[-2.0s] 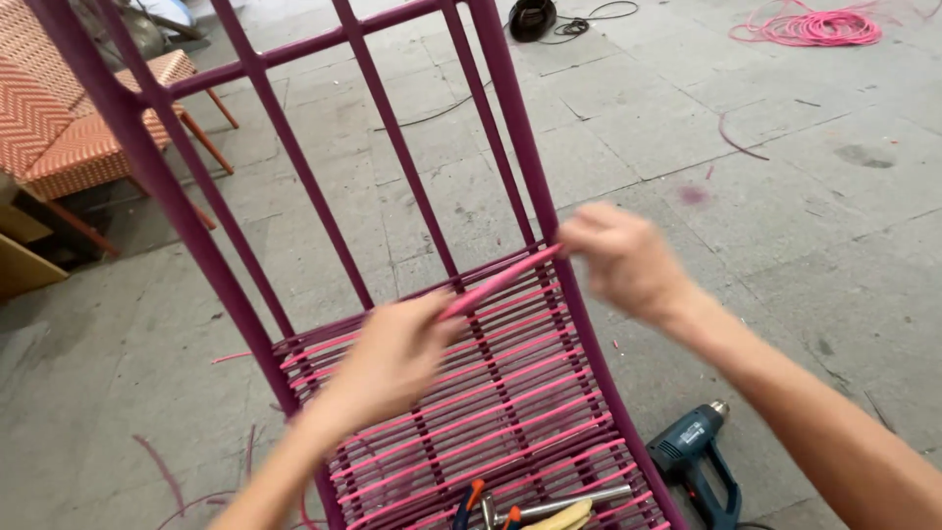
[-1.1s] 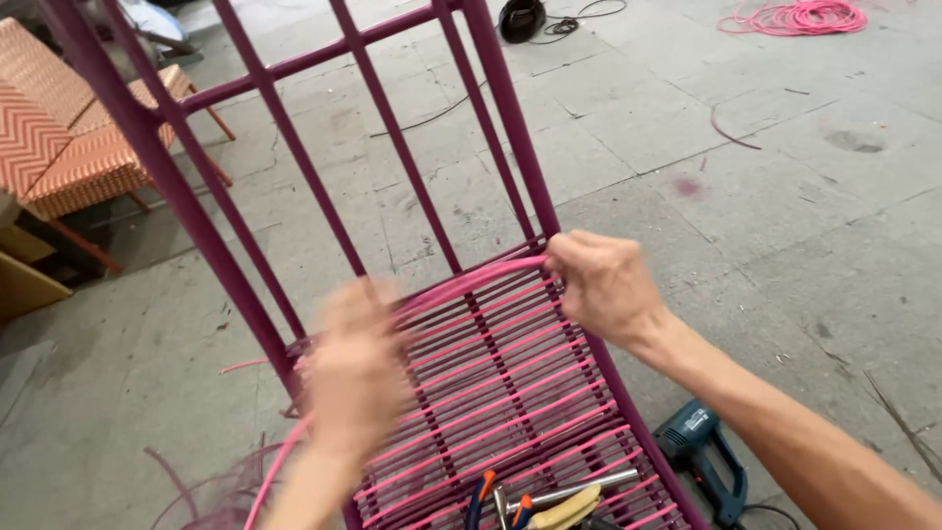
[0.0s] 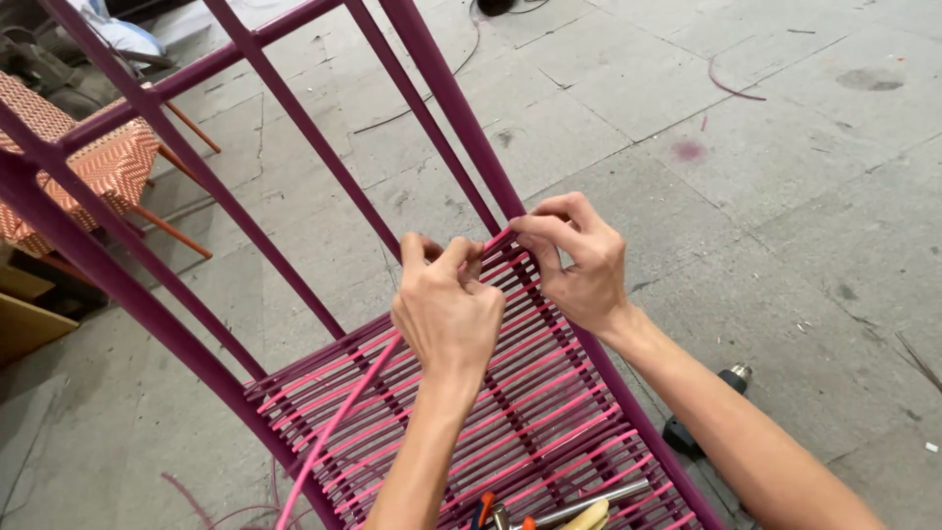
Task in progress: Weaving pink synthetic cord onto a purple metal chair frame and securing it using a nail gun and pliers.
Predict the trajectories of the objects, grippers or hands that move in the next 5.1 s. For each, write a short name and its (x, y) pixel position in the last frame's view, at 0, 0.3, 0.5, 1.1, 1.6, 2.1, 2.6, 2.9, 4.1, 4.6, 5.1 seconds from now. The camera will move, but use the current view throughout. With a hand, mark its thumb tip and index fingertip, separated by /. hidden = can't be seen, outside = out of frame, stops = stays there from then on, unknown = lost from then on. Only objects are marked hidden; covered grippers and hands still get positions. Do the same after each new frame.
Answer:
pink synthetic cord strand: (386, 355) (378, 333) (388, 326) (384, 334) (398, 321) (383, 339) (383, 324) (378, 323) (380, 314) (391, 313) (389, 317)
left hand: (468, 269)/(476, 249) (468, 276)/(478, 243) (467, 267)/(482, 242) (479, 243)/(480, 236) (490, 243)/(496, 232) (478, 239)/(490, 231) (475, 242)/(480, 230) (476, 241)/(479, 224) (472, 242)/(483, 232) (483, 242)/(491, 235) (473, 248)/(484, 238)
right hand: (524, 230)/(518, 216) (527, 230)/(516, 218) (526, 232)/(516, 221) (532, 218)/(519, 190) (514, 213)/(502, 188) (511, 203)/(499, 180) (506, 207)/(503, 174) (511, 212)/(503, 183) (528, 240)/(535, 201) unknown

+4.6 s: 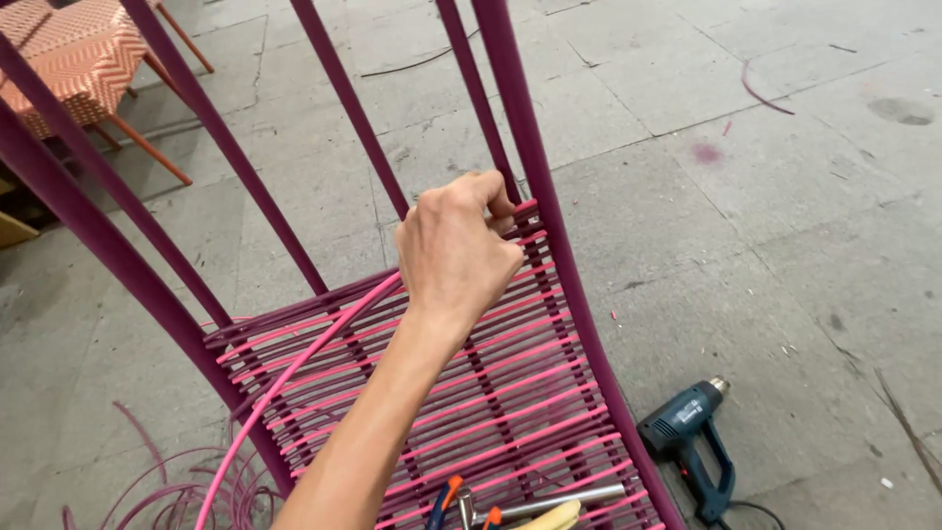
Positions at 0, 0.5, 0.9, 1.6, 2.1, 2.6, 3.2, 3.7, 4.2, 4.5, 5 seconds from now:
pink synthetic cord strand: (377, 293) (374, 297) (371, 300) (373, 303) (374, 304) (379, 307) (388, 304) (383, 344) (452, 257) (401, 264) (418, 252)
grey and yellow nail gun: hidden hidden (620, 285) (617, 290) (621, 288) (607, 285) (571, 509) hidden hidden hidden hidden
left hand: (490, 227)/(500, 220) (478, 231)/(493, 222) (481, 225)/(484, 219) (494, 226)/(487, 224) (496, 227)/(485, 224) (489, 230)/(483, 223) (499, 220)/(485, 218) (509, 239)/(489, 229) (451, 265)/(444, 248) (388, 270)/(392, 261) (377, 285)/(408, 257)

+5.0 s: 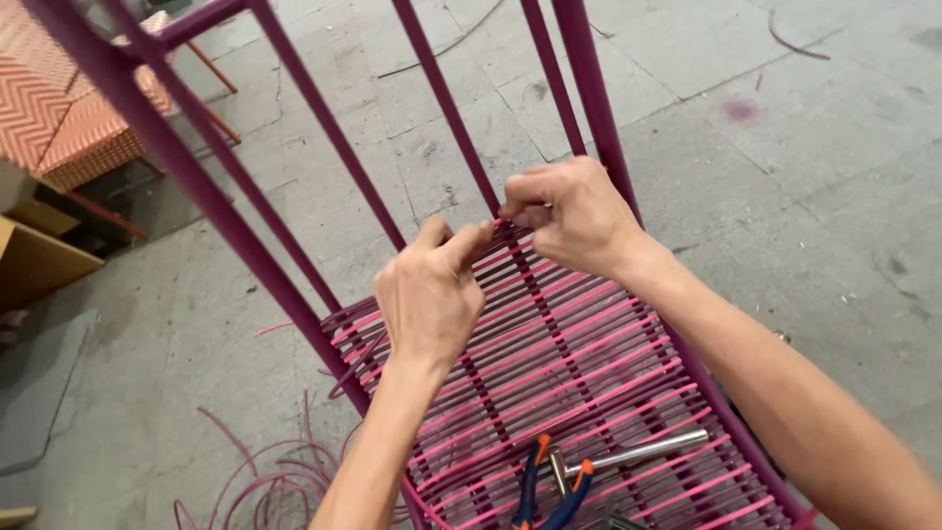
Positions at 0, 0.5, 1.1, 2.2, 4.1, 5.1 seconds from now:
pink synthetic cord strand: (493, 224) (501, 226) (508, 216) (472, 241) (464, 230) (460, 238)
left hand: (461, 256)/(487, 228) (476, 250)/(488, 216) (471, 263)/(498, 214) (471, 242)/(491, 228) (473, 235)/(481, 218) (467, 244)/(476, 222)

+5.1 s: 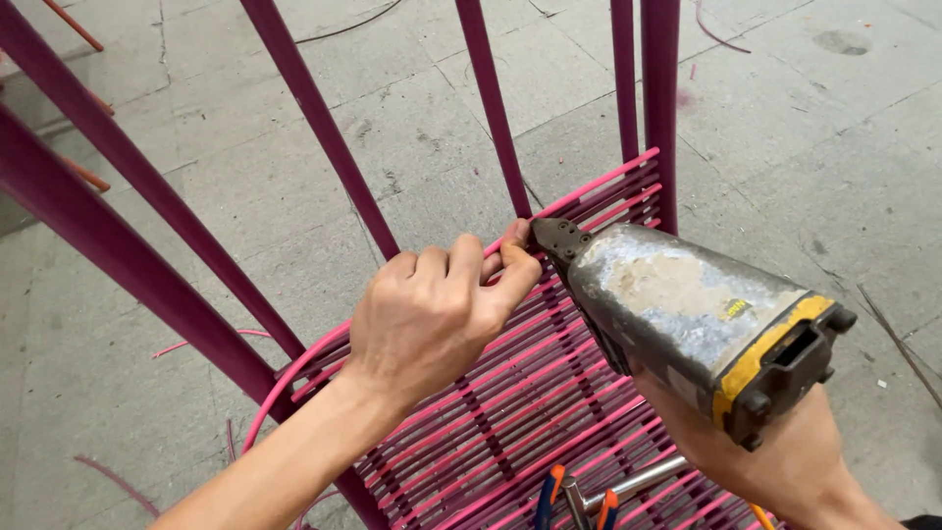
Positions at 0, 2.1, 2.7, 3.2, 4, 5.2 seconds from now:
pink synthetic cord strand: (492, 249) (429, 280) (344, 318) (356, 302) (362, 297) (352, 293)
grey and yellow nail gun: (684, 317) outside outside outside hidden hidden
left hand: (503, 257)/(512, 228) (352, 356)/(413, 283) (344, 344)/(380, 262) (356, 316)/(388, 274) (359, 299)/(374, 299) (355, 294)/(378, 268)

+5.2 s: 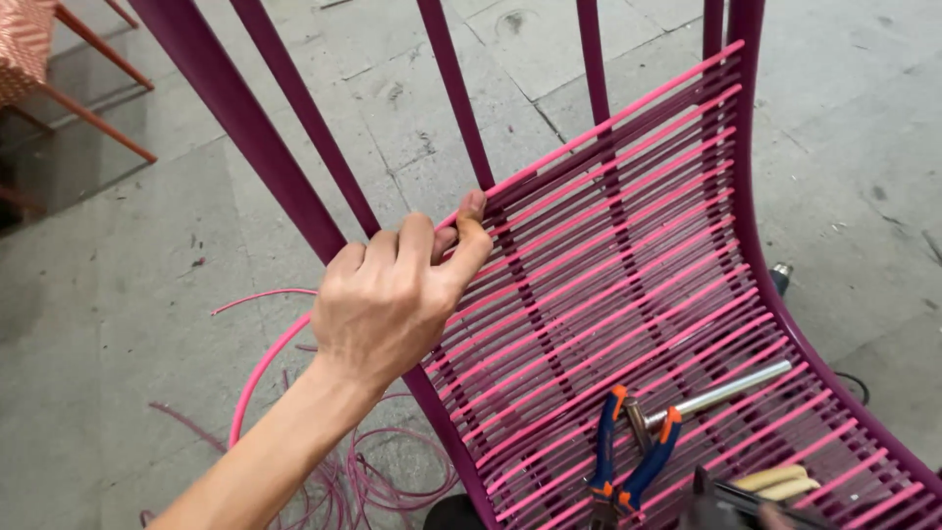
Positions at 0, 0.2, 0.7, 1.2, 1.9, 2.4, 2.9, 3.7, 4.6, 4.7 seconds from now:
pink synthetic cord strand: (446, 222) (440, 223) (434, 234) (435, 234) (437, 232) (430, 234) (448, 231) (379, 268) (363, 269) (395, 246)
grey and yellow nail gun: hidden (804, 437) (672, 295) (668, 308) (644, 303) (710, 486) (717, 496) (696, 478) stops
left hand: (449, 223)/(470, 197) (442, 228)/(464, 198) (436, 237)/(451, 215) (433, 236)/(448, 219) (437, 231)/(452, 210) (435, 241)/(455, 202) (415, 261)/(411, 248) (372, 297)/(357, 290) (372, 306)/(387, 247) (383, 301)/(390, 246)

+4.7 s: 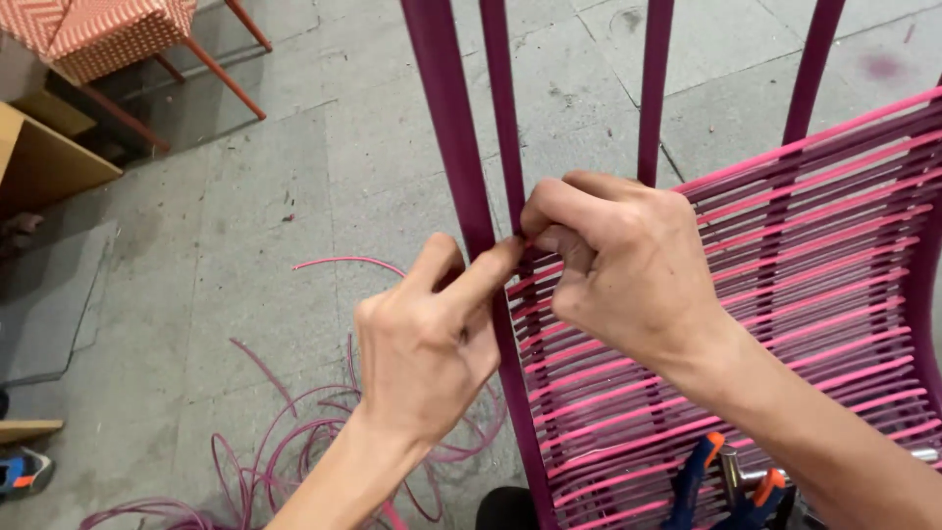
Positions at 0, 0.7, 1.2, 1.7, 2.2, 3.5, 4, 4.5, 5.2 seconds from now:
pink synthetic cord strand: (518, 244) (502, 263) (502, 264) (498, 262) (489, 256) (485, 258) (482, 257) stops
grey and yellow nail gun: (812, 518) (812, 518) (812, 518) (812, 518) (812, 518) (812, 518) outside outside (723, 345)
left hand: (495, 298)/(517, 244) (503, 272)/(511, 267) (462, 299)/(476, 274) (489, 289)/(511, 260) (490, 260)/(510, 239) (490, 267)/(492, 268) (486, 274)/(495, 264) (482, 280)/(495, 258) (474, 283)/(489, 262)
right hand: (567, 230)/(544, 224) (568, 245)/(557, 243) (552, 243)/(543, 233) (551, 230)/(537, 224) (565, 252)/(534, 236) (639, 356)/(612, 304) unknown

